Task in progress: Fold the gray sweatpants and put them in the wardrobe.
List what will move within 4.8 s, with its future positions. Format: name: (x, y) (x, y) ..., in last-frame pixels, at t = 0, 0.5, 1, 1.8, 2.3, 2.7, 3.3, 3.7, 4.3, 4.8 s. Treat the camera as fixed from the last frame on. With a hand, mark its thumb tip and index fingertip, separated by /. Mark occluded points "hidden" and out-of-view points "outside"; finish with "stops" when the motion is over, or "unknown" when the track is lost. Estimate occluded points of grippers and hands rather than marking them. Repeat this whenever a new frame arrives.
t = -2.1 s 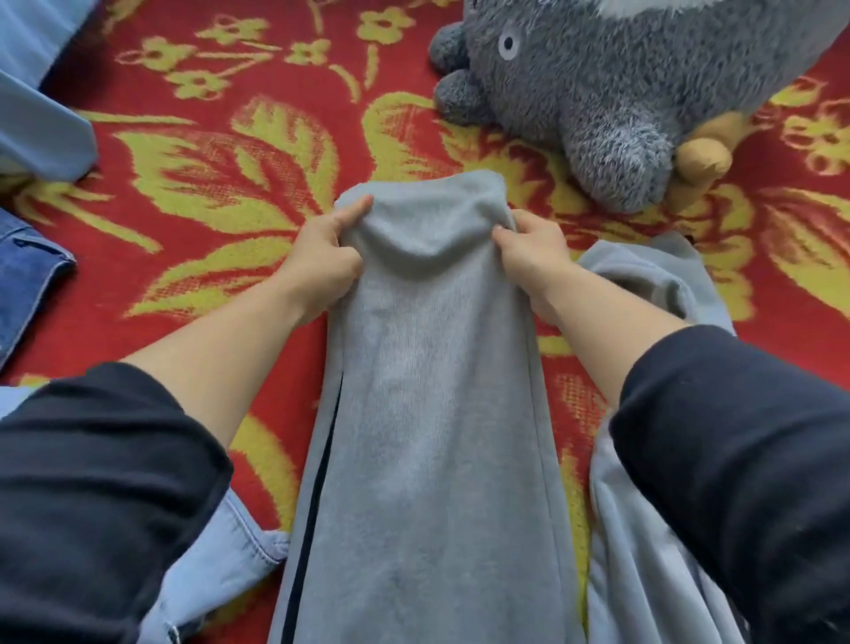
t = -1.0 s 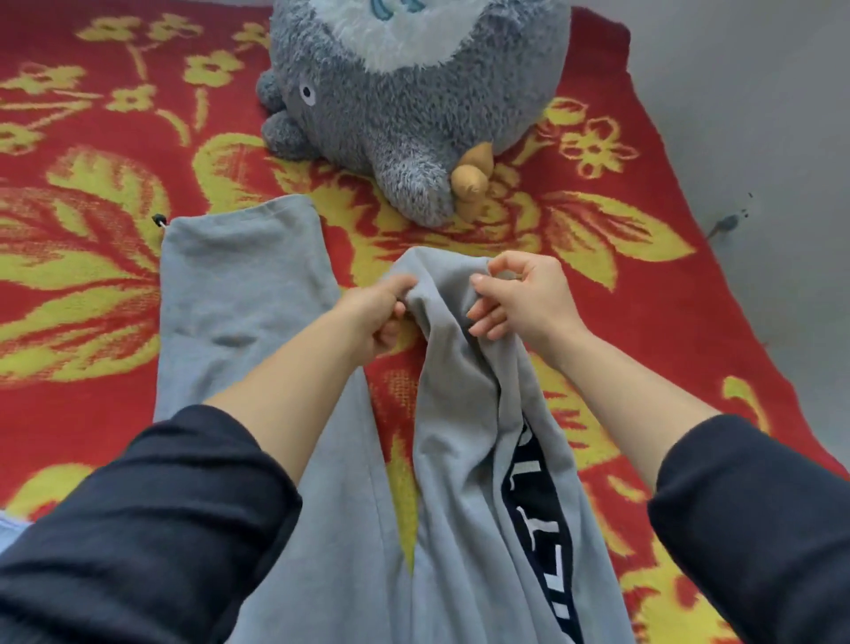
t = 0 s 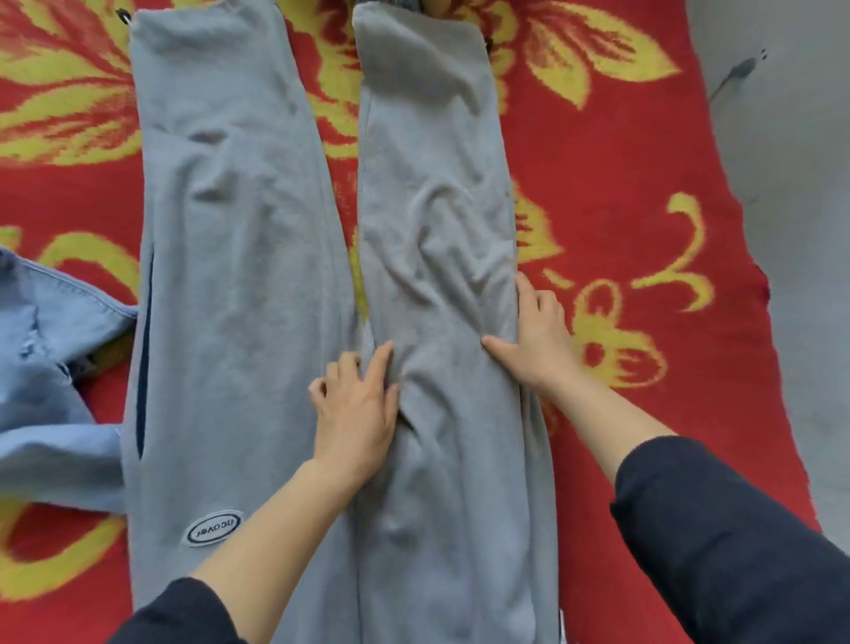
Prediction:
gray sweatpants: (365, 359) (346, 409) (330, 436) (240, 417) (254, 472) (281, 431) (258, 375) (260, 343) (244, 406) (258, 443)
left hand: (392, 379)/(385, 336) (550, 604)/(528, 584) outside outside/(137, 640) outside (204, 419)/(196, 387) (146, 310)/(151, 335) (151, 324)/(149, 347) (190, 523)/(160, 448) outside
right hand: (483, 334)/(513, 284) (529, 391)/(542, 397) (494, 425)/(506, 415) (315, 504)/(379, 458) (380, 600)/(381, 579) (345, 327)/(343, 335) (225, 59)/(245, 48) (164, 198)/(194, 178) (253, 427)/(261, 363) outside/(410, 618)

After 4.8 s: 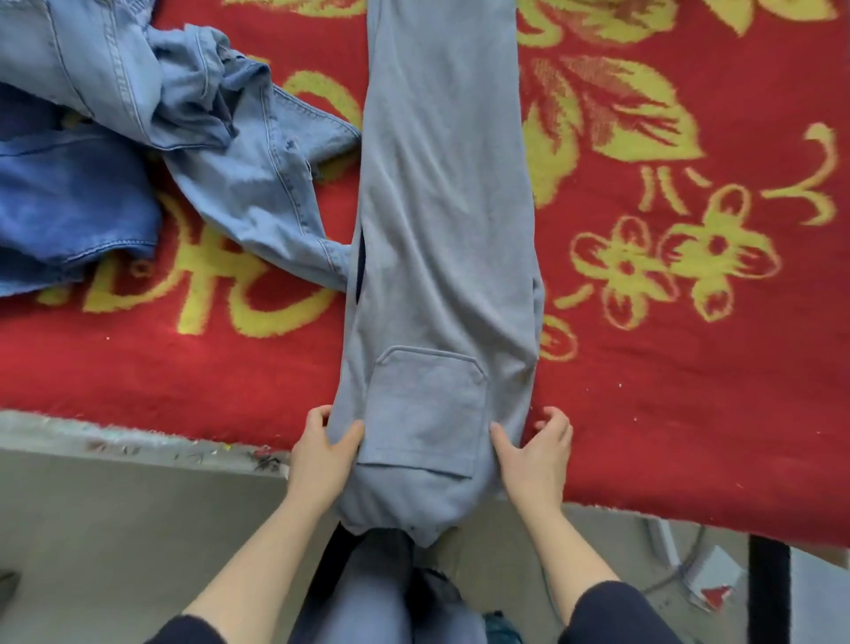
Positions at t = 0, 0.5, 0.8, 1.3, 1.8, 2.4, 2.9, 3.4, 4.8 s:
gray sweatpants: (445, 252) (469, 367) (488, 455) (475, 293) (466, 217) (456, 215) (464, 210) (522, 386) (509, 371)
left hand: (361, 423)/(341, 415) (398, 578)/(397, 601) outside (381, 236)/(387, 241) (391, 81)/(366, 69) (406, 385)/(422, 327) (423, 340)/(423, 318) (461, 483)/(469, 481) (469, 350)/(449, 314)
right hand: (496, 425)/(538, 412) (530, 577)/(531, 575) outside/(584, 620) (589, 252)/(553, 248) (513, 131)/(538, 89) (529, 396)/(511, 329) (533, 322)/(535, 326) (607, 442)/(606, 444) (541, 315)/(531, 299)

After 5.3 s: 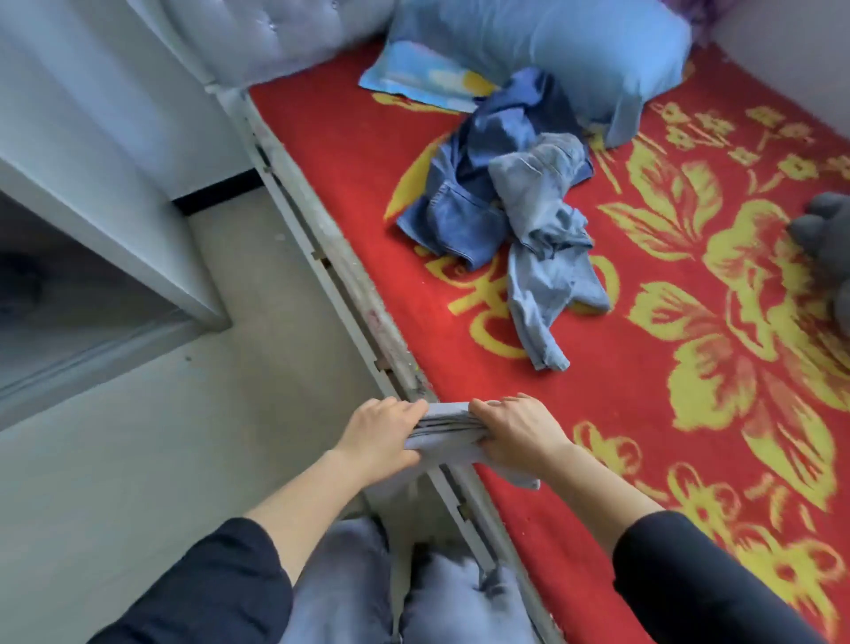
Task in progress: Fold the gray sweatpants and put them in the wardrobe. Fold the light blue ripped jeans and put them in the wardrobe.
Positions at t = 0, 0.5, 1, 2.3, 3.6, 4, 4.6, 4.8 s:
gray sweatpants: (449, 441) (85, 418) outside (79, 293) (6, 260) hidden hidden hidden
left hand: (416, 444)/(417, 415) (60, 432)/(57, 403) outside (68, 320)/(72, 305) (33, 303)/(34, 285) outside (22, 264)/(66, 260) (148, 289)/(191, 277)
right hand: (485, 439)/(482, 423) (129, 392)/(124, 378) outside (106, 308)/(94, 299) (55, 302)/(71, 290) outside (13, 311)/(73, 301) (141, 338)/(202, 333)

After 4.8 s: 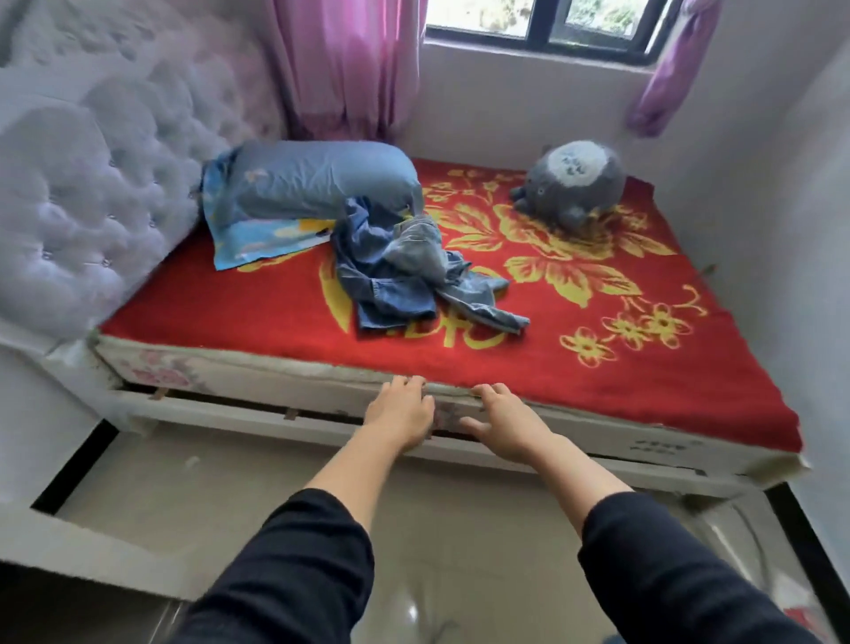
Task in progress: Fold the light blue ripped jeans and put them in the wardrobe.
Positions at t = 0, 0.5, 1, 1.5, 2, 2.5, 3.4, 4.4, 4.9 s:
light blue ripped jeans: (445, 272) (445, 272) (445, 272) (431, 277) (440, 281) (473, 286) (560, 243) (570, 338) (570, 346)
left hand: (428, 391)/(421, 377) (479, 298)/(466, 288) (429, 253)/(422, 251) (405, 235)/(404, 239) (422, 259)/(426, 261) (457, 272)/(454, 268) (566, 185)/(568, 187) (532, 361)/(527, 360) (529, 373)/(520, 369)
right hand: (460, 418)/(474, 389) (504, 310)/(511, 294) (464, 257)/(469, 252) (432, 242)/(427, 228) (439, 251)/(441, 267) (527, 272)/(528, 268) (659, 190)/(654, 205) (663, 372)/(670, 382) (662, 384)/(668, 389)

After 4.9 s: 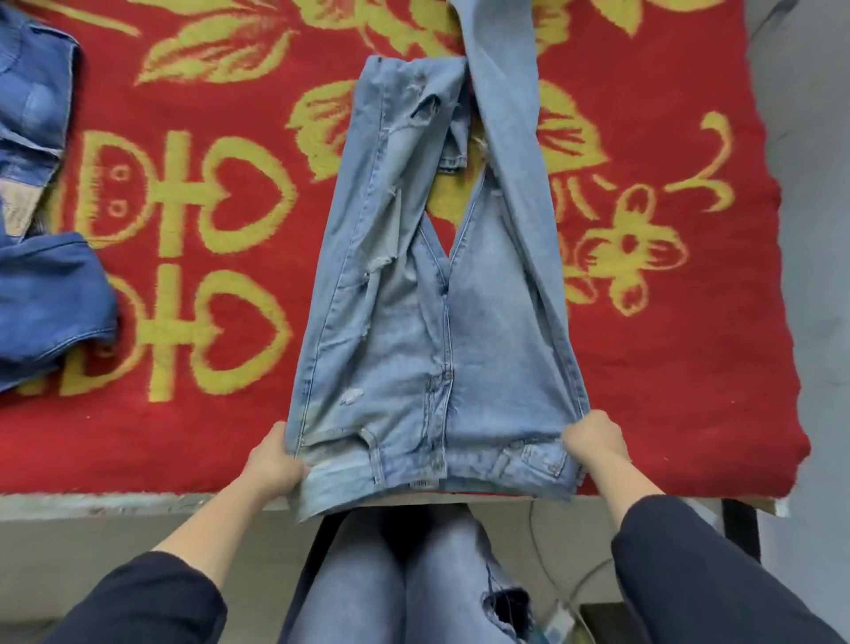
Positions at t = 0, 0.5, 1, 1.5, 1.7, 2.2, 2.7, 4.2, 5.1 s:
light blue ripped jeans: (445, 299) (441, 314) (440, 291) (421, 225) (395, 176) (415, 245) (423, 240) (518, 162) (447, 286)
left hand: (305, 467)/(301, 441) (343, 321)/(318, 291) (360, 185)/(342, 171) (334, 42)/(354, 52) outside (331, 139)/(323, 140) (324, 124)/(313, 120) (534, 24)/(548, 2) (606, 344)/(558, 337)
right hand: (577, 434)/(590, 426) (517, 311)/(527, 290) (519, 170)/(535, 156) (414, 46)/(432, 43) outside (412, 122)/(416, 132) (513, 92)/(515, 91) (614, 1)/(610, 1) (579, 210)/(583, 219)

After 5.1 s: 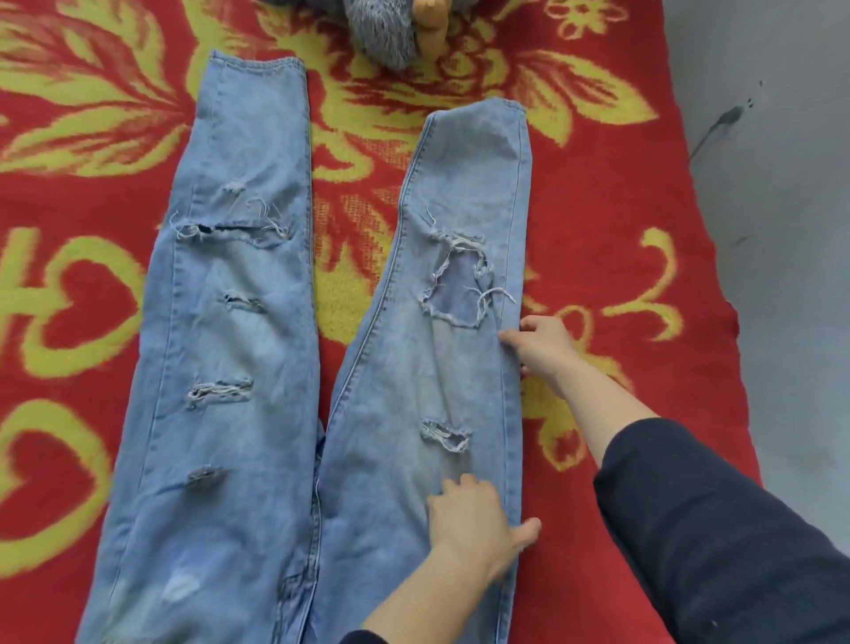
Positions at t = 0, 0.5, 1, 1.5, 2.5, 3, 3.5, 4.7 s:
light blue ripped jeans: (325, 432) (271, 464) (203, 421) (187, 430) (211, 323) (222, 319) (205, 405) outside
left hand: (531, 514)/(478, 492) (351, 559)/(336, 573) (101, 584)/(98, 583) outside (162, 264)/(164, 267) (159, 266)/(166, 267) (146, 377)/(145, 360) outside
right hand: (501, 335)/(506, 344) (424, 301)/(416, 299) (203, 439)/(219, 404) (248, 441)/(272, 418) (191, 68)/(194, 90) (181, 179)/(203, 150) (215, 383)/(227, 336) outside

